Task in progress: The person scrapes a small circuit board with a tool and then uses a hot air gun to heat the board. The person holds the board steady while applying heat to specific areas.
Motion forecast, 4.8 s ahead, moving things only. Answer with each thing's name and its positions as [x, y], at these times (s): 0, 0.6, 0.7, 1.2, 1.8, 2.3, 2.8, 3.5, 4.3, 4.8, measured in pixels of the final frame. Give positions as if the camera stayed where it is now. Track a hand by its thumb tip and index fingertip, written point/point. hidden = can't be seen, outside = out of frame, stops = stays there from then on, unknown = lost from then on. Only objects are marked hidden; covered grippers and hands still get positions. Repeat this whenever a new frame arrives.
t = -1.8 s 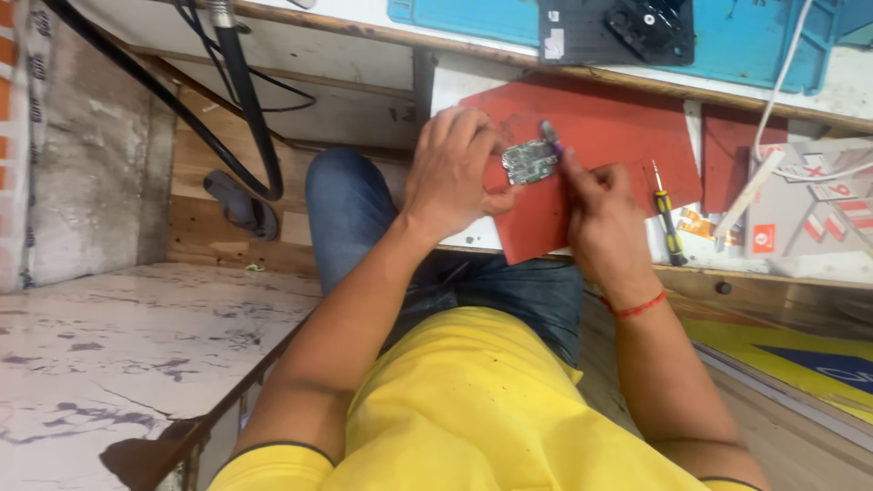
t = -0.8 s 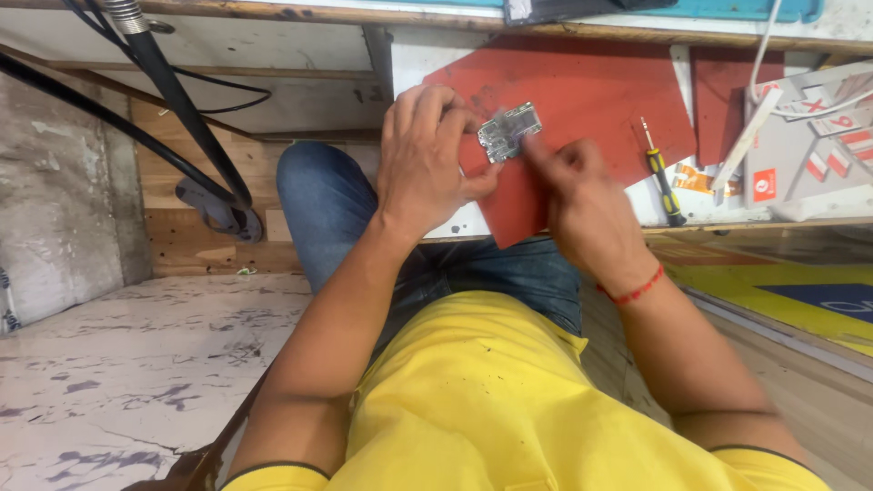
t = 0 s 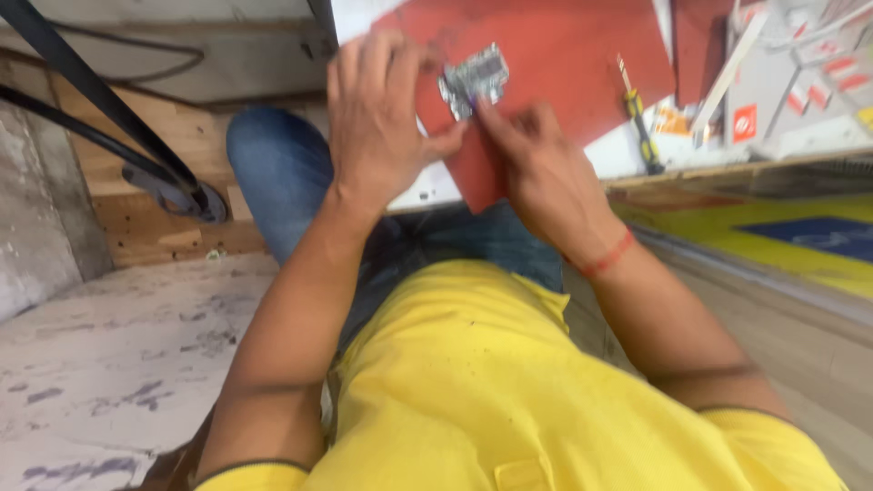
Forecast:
purple and teal toothbrush: [473, 101] [503, 63] [479, 115] [502, 97] [477, 115] [478, 114] [473, 117] [470, 114] [500, 87] [504, 56]
left hand: [465, 130]/[444, 70] [462, 131]/[443, 89] [459, 125]/[442, 85] [459, 128]/[439, 90] [460, 130]/[437, 88] [459, 128]/[442, 89] [455, 127]/[438, 86] [457, 129]/[429, 84] [464, 134]/[441, 72] [465, 130]/[437, 82]
right hand: [520, 161]/[487, 100] [541, 147]/[503, 98] [536, 153]/[496, 103] [540, 152]/[504, 101] [534, 147]/[494, 101] [537, 156]/[497, 103] [528, 156]/[490, 104] [531, 158]/[494, 103] [530, 159]/[498, 101] [535, 149]/[503, 87]

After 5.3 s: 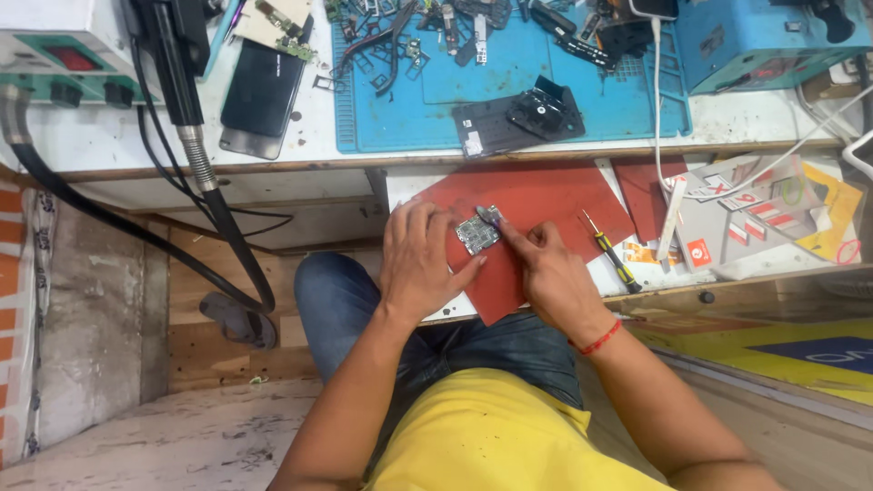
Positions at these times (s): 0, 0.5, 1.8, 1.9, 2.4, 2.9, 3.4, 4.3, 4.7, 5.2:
purple and teal toothbrush: [495, 224] [499, 230] [486, 253] [504, 219] [508, 217] [502, 231] [492, 242] [511, 244] [508, 219] [506, 225]
right hand: [526, 274]/[498, 236] [528, 277]/[503, 230] [530, 282]/[496, 245] [537, 275]/[505, 238] [540, 273]/[508, 236] [537, 270]/[505, 231] [532, 271]/[501, 229] [540, 270]/[514, 233] [546, 277]/[517, 236] [542, 272]/[513, 235]

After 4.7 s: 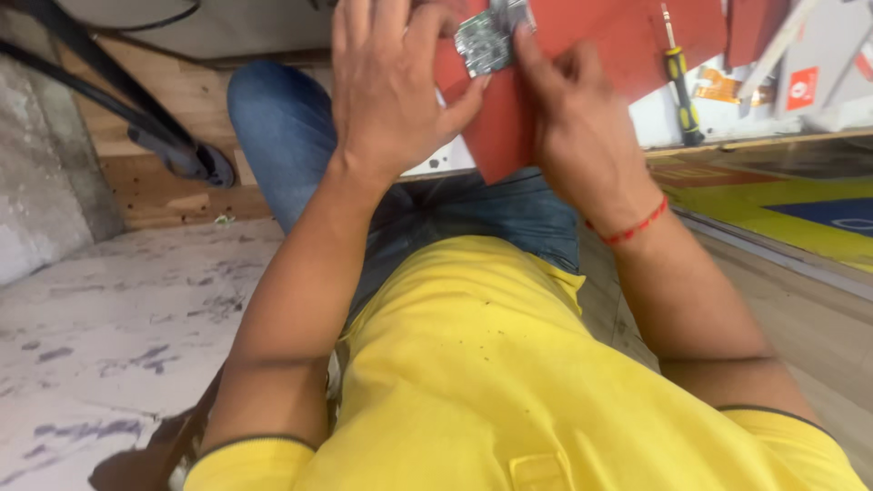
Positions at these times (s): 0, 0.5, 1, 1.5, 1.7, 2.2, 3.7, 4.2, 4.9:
purple and teal toothbrush: [516, 20] [511, 32] [491, 65] [468, 74] [486, 56] [473, 78] [503, 36] [501, 51] [612, 8]
left hand: [474, 93]/[445, 52] [470, 82]/[442, 36] [471, 89]/[444, 38] [466, 89]/[438, 33] [466, 91]/[443, 32] [466, 93]/[438, 44] [466, 95]/[441, 41] [465, 93]/[444, 39] outside
right hand: [559, 117]/[526, 50] [554, 109]/[520, 48] [559, 114]/[521, 59] [539, 113]/[495, 59] [549, 108]/[508, 44] [537, 122]/[493, 65] [547, 124]/[504, 64] [534, 103]/[500, 33] [616, 38]/[621, 12]

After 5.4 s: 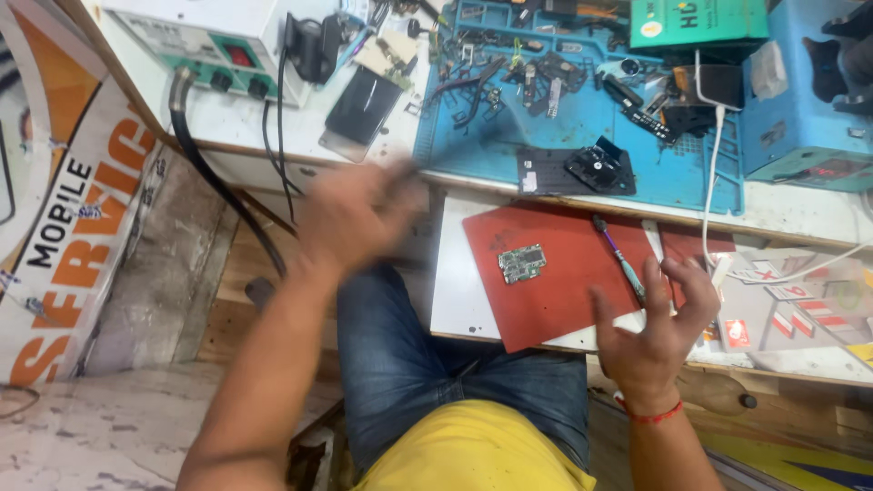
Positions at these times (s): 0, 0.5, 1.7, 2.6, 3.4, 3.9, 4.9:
black hot air gun with hose: [430, 161] [478, 311] [438, 278] [445, 289] [455, 287] [445, 289] [435, 273]
left hand: [421, 199]/[408, 166] [483, 351]/[457, 293] [460, 268]/[460, 251] [469, 277]/[464, 261] [474, 281]/[465, 260] [470, 280]/[460, 262] [458, 272]/[450, 259]
right hand: [597, 292]/[646, 263] [506, 329]/[507, 297] [537, 291]/[549, 256] [539, 256]/[523, 232] stops

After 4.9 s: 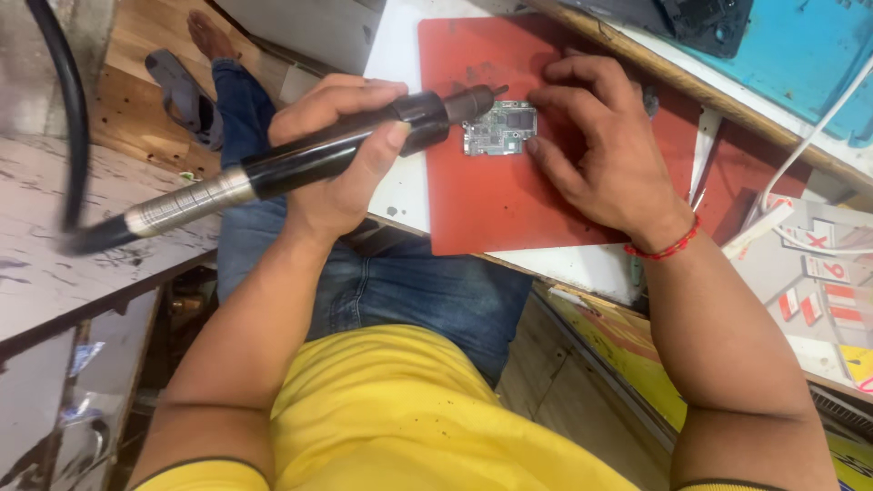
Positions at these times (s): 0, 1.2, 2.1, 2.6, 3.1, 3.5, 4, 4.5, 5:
black hot air gun with hose: [352, 143] [362, 168] [364, 177] [370, 191] [359, 174] [370, 188] [362, 173] [360, 175] [366, 191]
left hand: [406, 149]/[399, 122] [403, 165]/[400, 137] [409, 175]/[407, 144] [418, 186]/[411, 150] [399, 156]/[393, 126] [417, 177]/[407, 142] [405, 163]/[395, 127] [409, 170]/[405, 143] [416, 190]/[408, 159]

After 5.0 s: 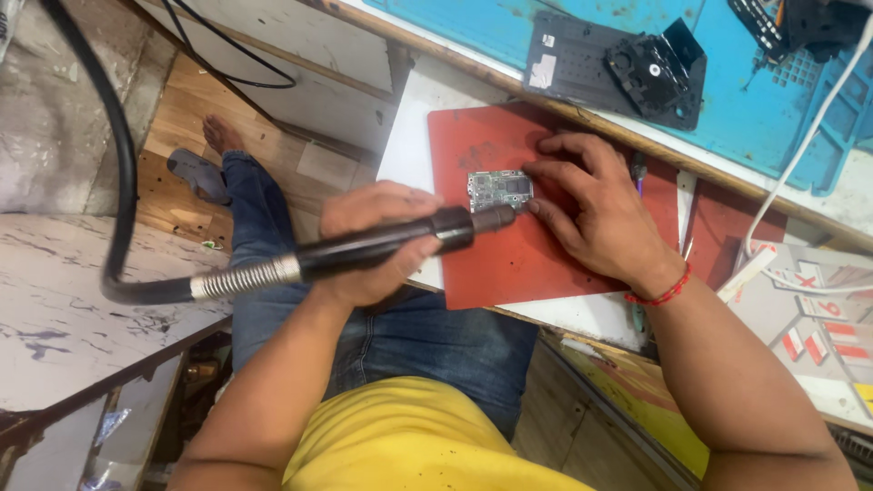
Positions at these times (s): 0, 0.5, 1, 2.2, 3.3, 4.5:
black hot air gun with hose: [390, 243] [385, 245] [393, 238] [382, 235] [387, 244] [374, 227]
left hand: [436, 242]/[428, 213] [424, 232]/[419, 203] [434, 234]/[430, 202] [423, 222]/[418, 196] [431, 234]/[421, 202] [417, 211]/[407, 183]

